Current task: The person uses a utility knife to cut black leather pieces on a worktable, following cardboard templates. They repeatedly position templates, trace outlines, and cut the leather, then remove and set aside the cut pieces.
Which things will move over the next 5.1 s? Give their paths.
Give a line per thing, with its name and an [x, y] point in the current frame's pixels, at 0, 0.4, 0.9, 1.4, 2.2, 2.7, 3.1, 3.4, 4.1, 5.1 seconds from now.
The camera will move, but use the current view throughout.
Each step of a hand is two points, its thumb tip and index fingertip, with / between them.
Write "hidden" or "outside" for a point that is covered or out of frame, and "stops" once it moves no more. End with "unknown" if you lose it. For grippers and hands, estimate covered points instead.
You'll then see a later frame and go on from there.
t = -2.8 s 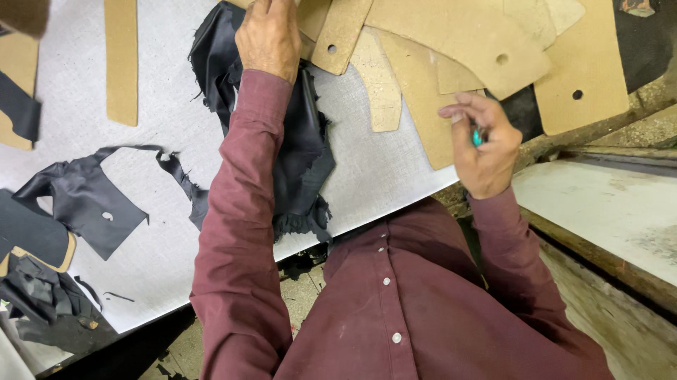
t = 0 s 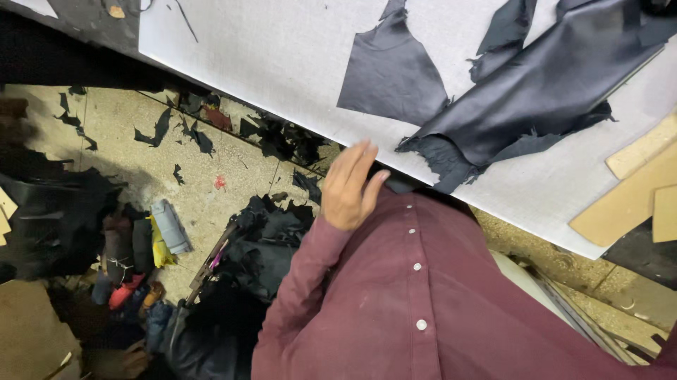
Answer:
teal utility knife: hidden hidden hidden [407, 149] [407, 161] [430, 152] [433, 139] [402, 170] [444, 99] [543, 89]
notched cardboard template with hole: hidden hidden [566, 94] [395, 90] [396, 99] [401, 95] [405, 102] [405, 101] [401, 98] [397, 98]
large black leather sheet: [540, 90] [566, 97] [459, 126] stops
left hand: [386, 172]/[372, 146] [495, 200]/[484, 156] [359, 149]/[352, 107] [353, 123]/[354, 96] [354, 120]/[353, 103] [392, 120]/[423, 105] [390, 124]/[425, 108] [393, 127]/[426, 107] [385, 123]/[423, 107] [384, 123]/[423, 107]

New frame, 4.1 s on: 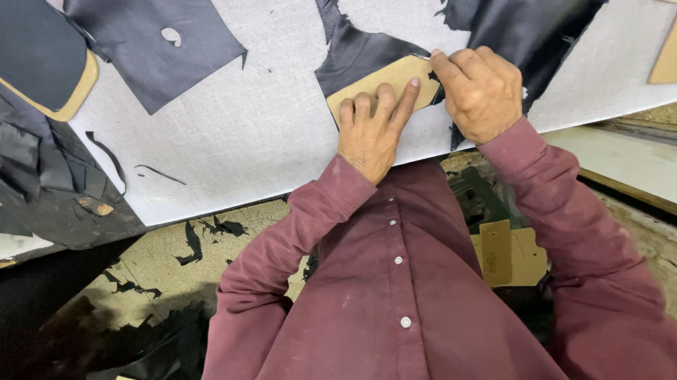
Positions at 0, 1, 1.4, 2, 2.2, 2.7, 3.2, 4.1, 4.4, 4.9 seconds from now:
teal utility knife: [425, 57] outside [444, 79] [454, 75] [489, 55] outside [355, 136] [420, 136] [416, 122] [420, 115]
notched cardboard template with hole: [383, 87] [384, 86] [380, 91] [377, 92] [363, 103] [381, 94] [406, 94] [392, 130] [398, 131] [379, 136]
small notched black leather piece: hidden hidden hidden hidden hidden hidden hidden [368, 94] [378, 80] [313, 98]
left hand: [383, 118]/[412, 79] [383, 119]/[411, 80] [384, 118]/[411, 77] [402, 116]/[414, 75] [454, 149]/[421, 102] [460, 164]/[423, 97] [404, 64]/[438, 51] [369, 116]/[335, 81] [366, 100]/[344, 97] [290, 111]/[269, 103]
right hand: [450, 71]/[438, 56] [475, 50]/[450, 43] [457, 92]/[455, 84] [478, 92]/[469, 85] [370, 89]/[353, 75] [510, 44]/[479, 23] [356, 143]/[355, 129] [402, 145]/[410, 103] [401, 147]/[407, 94] [401, 133]/[408, 86]

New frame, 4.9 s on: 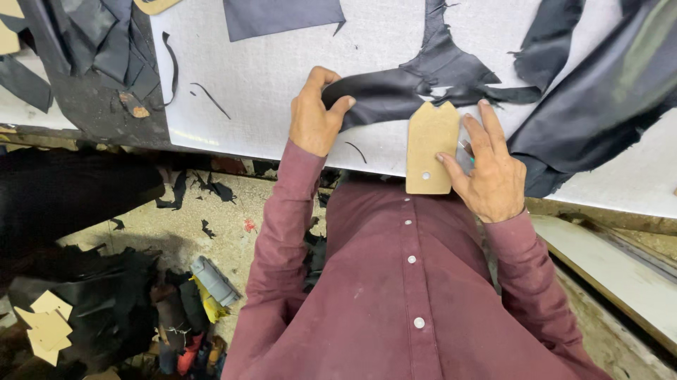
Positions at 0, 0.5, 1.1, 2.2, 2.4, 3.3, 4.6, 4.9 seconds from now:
teal utility knife: [467, 148] [509, 128] [398, 113] [382, 100] [389, 104] [450, 110] [499, 123] [499, 136]
notched cardboard template with hole: [433, 148] [487, 118] [468, 114] [468, 114] [468, 114] [468, 114] hidden hidden
small notched black leather piece: [379, 95] [354, 100] [357, 104] [353, 105] [352, 105] [338, 97] hidden hidden
left hand: [353, 98]/[338, 83] [331, 107]/[316, 97] [338, 113]/[321, 102] [335, 108]/[317, 102] [335, 107]/[318, 100] [320, 98]/[312, 97] unknown
right hand: [442, 157]/[468, 118] [477, 136]/[511, 103] [400, 140]/[400, 118] [396, 119]/[389, 102] [406, 131]/[394, 104] [425, 100]/[437, 103] [470, 115]/[483, 121] [474, 129]/[485, 132]

